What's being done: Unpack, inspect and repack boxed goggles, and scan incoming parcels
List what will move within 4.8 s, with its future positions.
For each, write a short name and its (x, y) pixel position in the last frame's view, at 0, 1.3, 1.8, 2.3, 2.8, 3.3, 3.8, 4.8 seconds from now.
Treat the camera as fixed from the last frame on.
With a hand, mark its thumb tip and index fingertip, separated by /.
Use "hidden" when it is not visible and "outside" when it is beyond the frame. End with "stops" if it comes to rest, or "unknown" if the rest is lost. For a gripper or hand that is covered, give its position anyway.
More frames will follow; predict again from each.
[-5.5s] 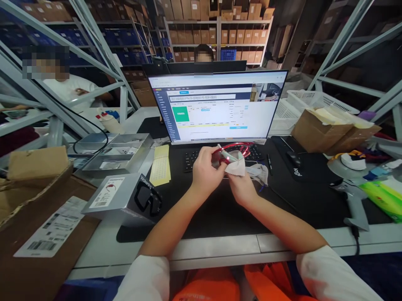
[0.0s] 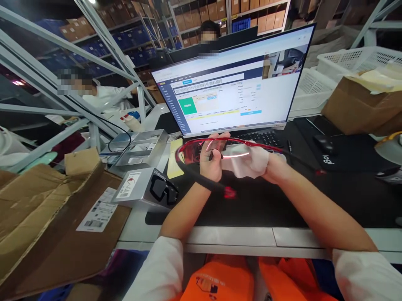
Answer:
red and black sports goggles: (220, 153) (240, 177) (224, 158) (235, 162) (232, 156) (239, 161) (245, 167) (242, 153)
light grey cleaning cloth: hidden (243, 165) (286, 138) (280, 150) (274, 162) (271, 166) (257, 173) hidden
left hand: (216, 151)/(219, 137) (249, 175)/(232, 162) (228, 161)/(224, 143) (228, 166)/(234, 146) (226, 157)/(241, 148) (236, 167)/(244, 146) (246, 172)/(253, 156) (240, 157)/(241, 146)

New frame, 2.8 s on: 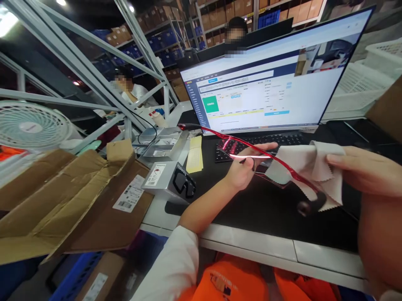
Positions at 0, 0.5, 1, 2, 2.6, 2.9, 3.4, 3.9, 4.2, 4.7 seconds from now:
red and black sports goggles: (258, 157) (264, 163) (271, 170) (268, 155) (271, 163) (271, 170) (274, 167) (270, 163) (267, 158) (241, 142)
light grey cleaning cloth: (311, 169) (306, 172) (288, 178) hidden (280, 161) (282, 178) (282, 178) (278, 181) (280, 179) (319, 154)
left hand: (253, 158)/(268, 150) (262, 169)/(272, 148) (273, 176)/(281, 160) (266, 160)/(267, 147) (269, 169)/(271, 152) (273, 179)/(279, 161) (272, 175)/(276, 159) (267, 169)/(269, 155) (267, 165)/(272, 152) (238, 144)/(234, 131)
right hand: (327, 159)/(315, 165) (316, 163)/(326, 187) (287, 165)/(271, 170) unknown

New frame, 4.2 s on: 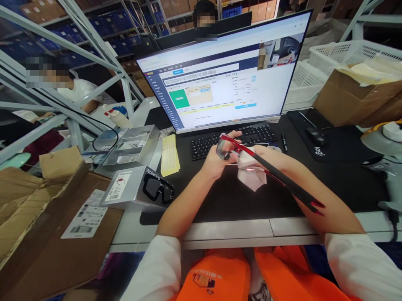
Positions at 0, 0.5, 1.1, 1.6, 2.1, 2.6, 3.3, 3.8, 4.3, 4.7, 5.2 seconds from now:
red and black sports goggles: (239, 150) (212, 137) (201, 128) (226, 139) (247, 165) (255, 184) (207, 128) (212, 132) (216, 136) (222, 143) (230, 148)
light grey cleaning cloth: (251, 169) (281, 141) (299, 143) stops
white protective lens paper: hidden hidden hidden (238, 125) (243, 159) (252, 175) (281, 131) (276, 122) (271, 123) (265, 139) (281, 158)
left hand: (239, 157)/(243, 144) (208, 139)/(203, 126) (206, 132)/(204, 124) (223, 133)/(232, 134) (242, 159)/(249, 154) (258, 190)/(263, 182) (206, 132)/(202, 123) (207, 134)/(198, 124) (210, 137)/(201, 125) (215, 139)/(208, 128) (228, 150)/(223, 138)
right hand: (240, 168)/(242, 167) (276, 129)/(275, 136) (236, 154)/(237, 151) (252, 135)/(246, 137) (256, 135)/(247, 141) (248, 161)/(243, 163) (280, 124)/(283, 132) (276, 127)/(280, 127) (276, 128)/(277, 128) (271, 129)/(271, 130) (254, 149)/(264, 157)

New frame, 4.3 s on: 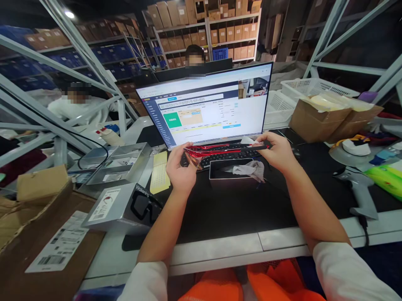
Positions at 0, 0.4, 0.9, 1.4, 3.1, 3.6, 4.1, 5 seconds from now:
red and black sports goggles: (204, 153) (209, 159) (216, 163) (210, 153) (191, 146) (188, 142) (189, 141) (206, 153)
white protective lens paper: (250, 141) (247, 155) (259, 171) (243, 152) (193, 142) (189, 136) (190, 136) (218, 158)
translucent white bag: hidden hidden hidden hidden hidden hidden (297, 170) (240, 191)
left hand: (198, 154)/(190, 144) (203, 155)/(196, 146) (213, 165)/(210, 154) (211, 153)/(208, 151) (189, 146)/(190, 145) (188, 144)/(188, 145) (191, 146)/(191, 145) (213, 166)/(206, 163)
right hand: (254, 145)/(256, 146) (250, 146)/(251, 147) (236, 164)/(247, 171) (237, 155)/(237, 158) unknown

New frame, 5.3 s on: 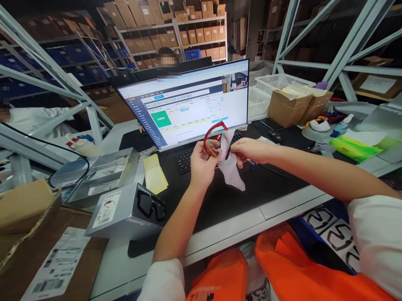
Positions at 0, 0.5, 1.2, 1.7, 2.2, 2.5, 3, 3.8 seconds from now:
red and black sports goggles: (215, 140) (205, 137) (235, 155) (224, 153) (218, 149) hidden hidden hidden
white protective lens paper: (226, 140) (214, 137) hidden hidden hidden hidden hidden hidden
translucent white bag: (232, 172) (233, 162) (234, 169) (227, 157) (220, 165) (216, 163) (218, 163) (284, 131)
small grey packet with blue cord: (242, 154) (242, 154) (242, 154) (242, 154) (242, 154) (242, 154) (242, 154) (255, 146)
left hand: (223, 149)/(214, 146) (216, 145)/(205, 141) (233, 166)/(230, 149) (220, 159)/(215, 169) (207, 157)/(205, 166) (202, 153)/(200, 161) (218, 153)/(220, 162) (243, 142)/(249, 142)
right hand: (225, 152)/(233, 159) (223, 141)/(229, 149) (229, 160)/(233, 160) (224, 141)/(231, 146) (221, 143)/(227, 148) (223, 139)/(224, 146) (211, 171)/(213, 168) (271, 112)/(279, 125)

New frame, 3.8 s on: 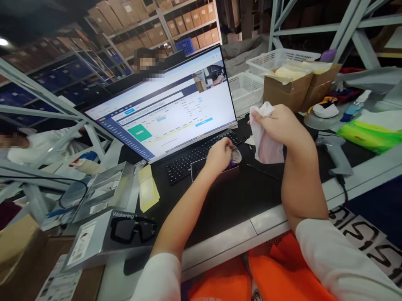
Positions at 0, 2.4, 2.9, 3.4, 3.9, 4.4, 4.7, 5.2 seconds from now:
translucent white bag: (266, 135) (196, 182) (193, 178) (190, 176) (182, 189) (192, 168) (181, 188) (186, 181)
small grey packet with blue cord: (235, 156) hidden hidden hidden (164, 195) (172, 182) (156, 206) (161, 197)
left hand: (226, 149)/(233, 147) (193, 183)/(193, 166) unknown
right hand: (247, 114)/(260, 127) (178, 191)/(184, 188) unknown

